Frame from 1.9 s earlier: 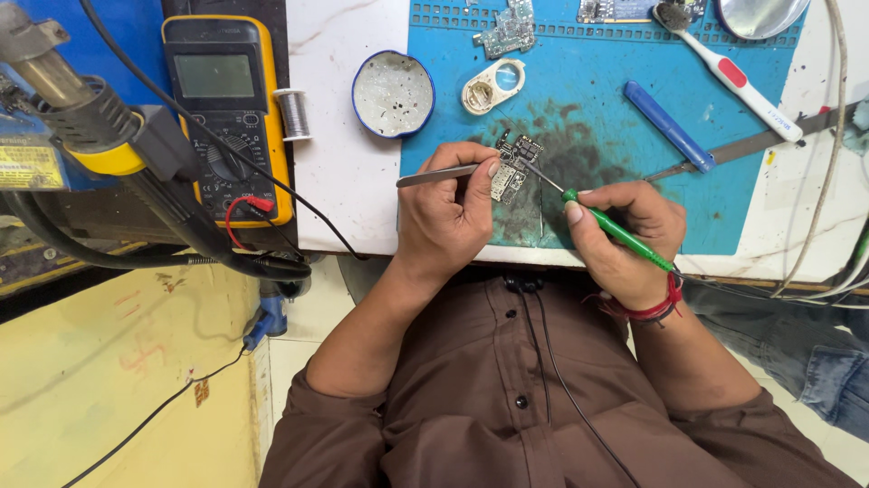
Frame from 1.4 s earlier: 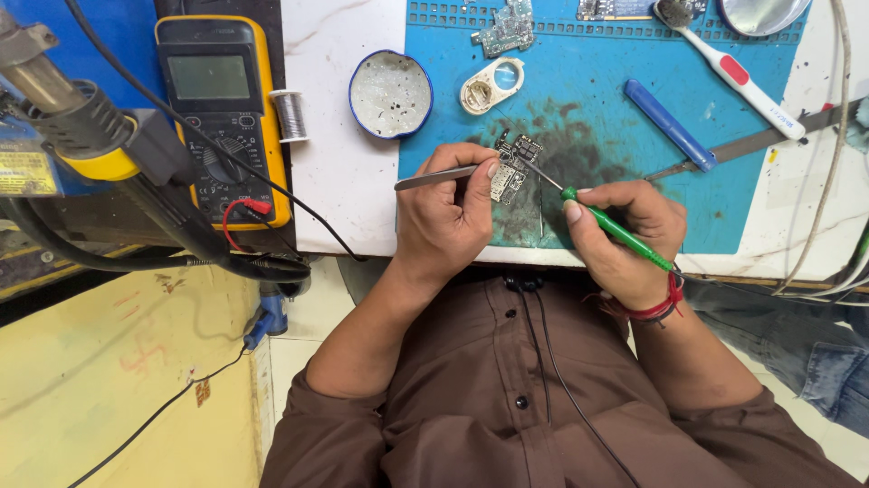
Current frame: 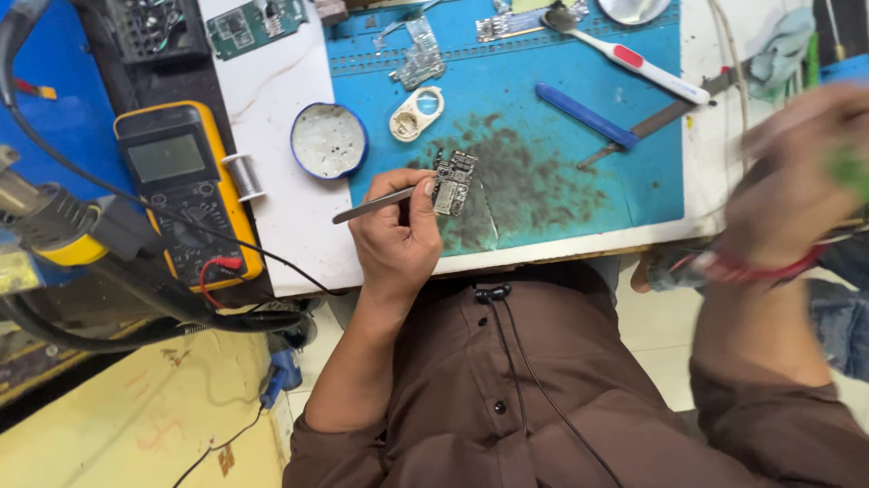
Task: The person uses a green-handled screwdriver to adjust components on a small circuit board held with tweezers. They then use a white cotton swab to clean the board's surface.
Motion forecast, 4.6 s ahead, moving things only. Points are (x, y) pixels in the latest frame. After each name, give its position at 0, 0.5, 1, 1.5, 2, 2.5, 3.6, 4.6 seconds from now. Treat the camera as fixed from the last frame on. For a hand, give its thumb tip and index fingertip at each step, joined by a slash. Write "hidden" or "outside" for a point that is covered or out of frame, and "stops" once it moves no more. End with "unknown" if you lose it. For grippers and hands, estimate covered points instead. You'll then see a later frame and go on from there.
metal tweezers: (388, 201) (381, 198) (385, 204) (394, 199) (379, 175) stops
white and red toothbrush: (626, 57) (626, 57) (626, 57) (626, 57) (625, 152) (561, 202) (582, 155) (575, 164)
small black circuit board: (454, 182) (454, 182) (454, 182) (454, 182) (487, 174) (486, 166) (481, 171) (480, 169)
left hand: (427, 179)/(424, 176) (424, 177)/(419, 172) (421, 191)/(430, 185) (406, 204)/(385, 204) (497, 210)/(464, 160) (492, 200)/(471, 157) (485, 198)/(469, 157) (481, 197)/(474, 156)
right hand: (726, 156)/(734, 152) (848, 61)/(855, 56) (804, 36)/(802, 28) (687, 93)/(701, 80) (622, 164)/(621, 137) (562, 217)/(535, 188) (579, 162)/(576, 153) (522, 186)/(499, 173)

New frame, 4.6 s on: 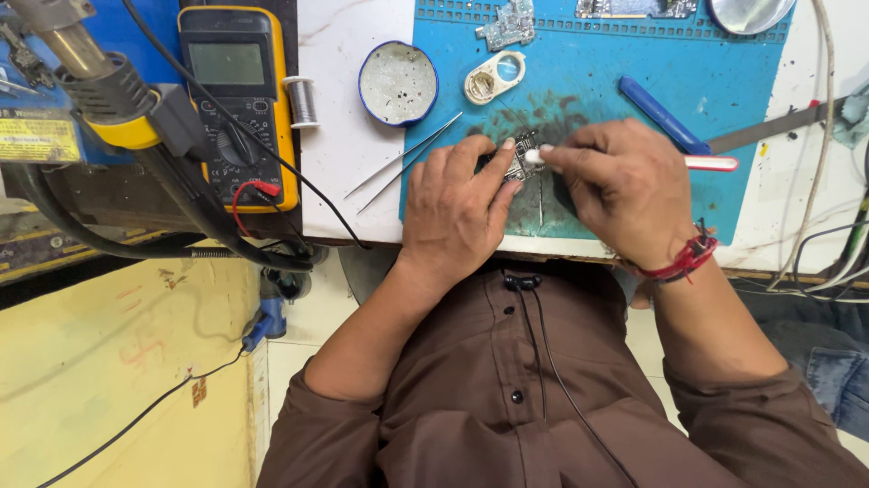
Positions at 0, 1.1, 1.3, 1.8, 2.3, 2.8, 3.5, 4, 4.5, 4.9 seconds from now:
white and red toothbrush: (629, 160) (621, 158) (623, 154) (637, 139) (628, 158) (640, 132) (626, 133) (621, 129) (628, 95) (631, 94)
right hand: (560, 179)/(538, 164) (540, 169)/(549, 160) (543, 165)/(551, 158) (541, 172)/(548, 163) (540, 179)/(547, 168) (547, 176)/(547, 167) (546, 172)/(540, 166) (544, 171)/(538, 162) (551, 164)/(539, 160) (552, 169)/(539, 168)

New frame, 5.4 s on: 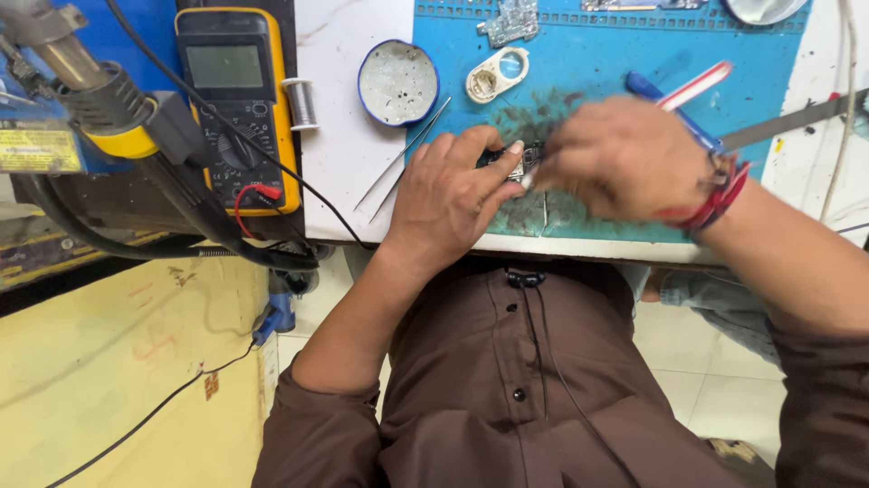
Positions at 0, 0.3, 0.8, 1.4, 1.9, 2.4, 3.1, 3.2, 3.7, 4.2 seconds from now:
white and red toothbrush: (627, 125) (639, 112) (629, 141) (622, 131) (627, 111) (656, 106) (615, 164) (641, 150) (640, 154) (639, 161)
left hand: (518, 194)/(519, 151) (519, 193)/(520, 151) (517, 196)/(517, 154) (517, 195)/(517, 151) (517, 196)/(517, 152) (520, 196)/(513, 152) (533, 208)/(519, 129) stops
right hand: (556, 167)/(545, 163) (564, 176)/(548, 172) (566, 177)/(555, 174) (555, 169)/(544, 169) (553, 178)/(545, 175) (567, 157)/(560, 149) (552, 169)/(546, 159) (550, 164)/(543, 155) (558, 169)/(550, 161) (554, 171)/(556, 160)

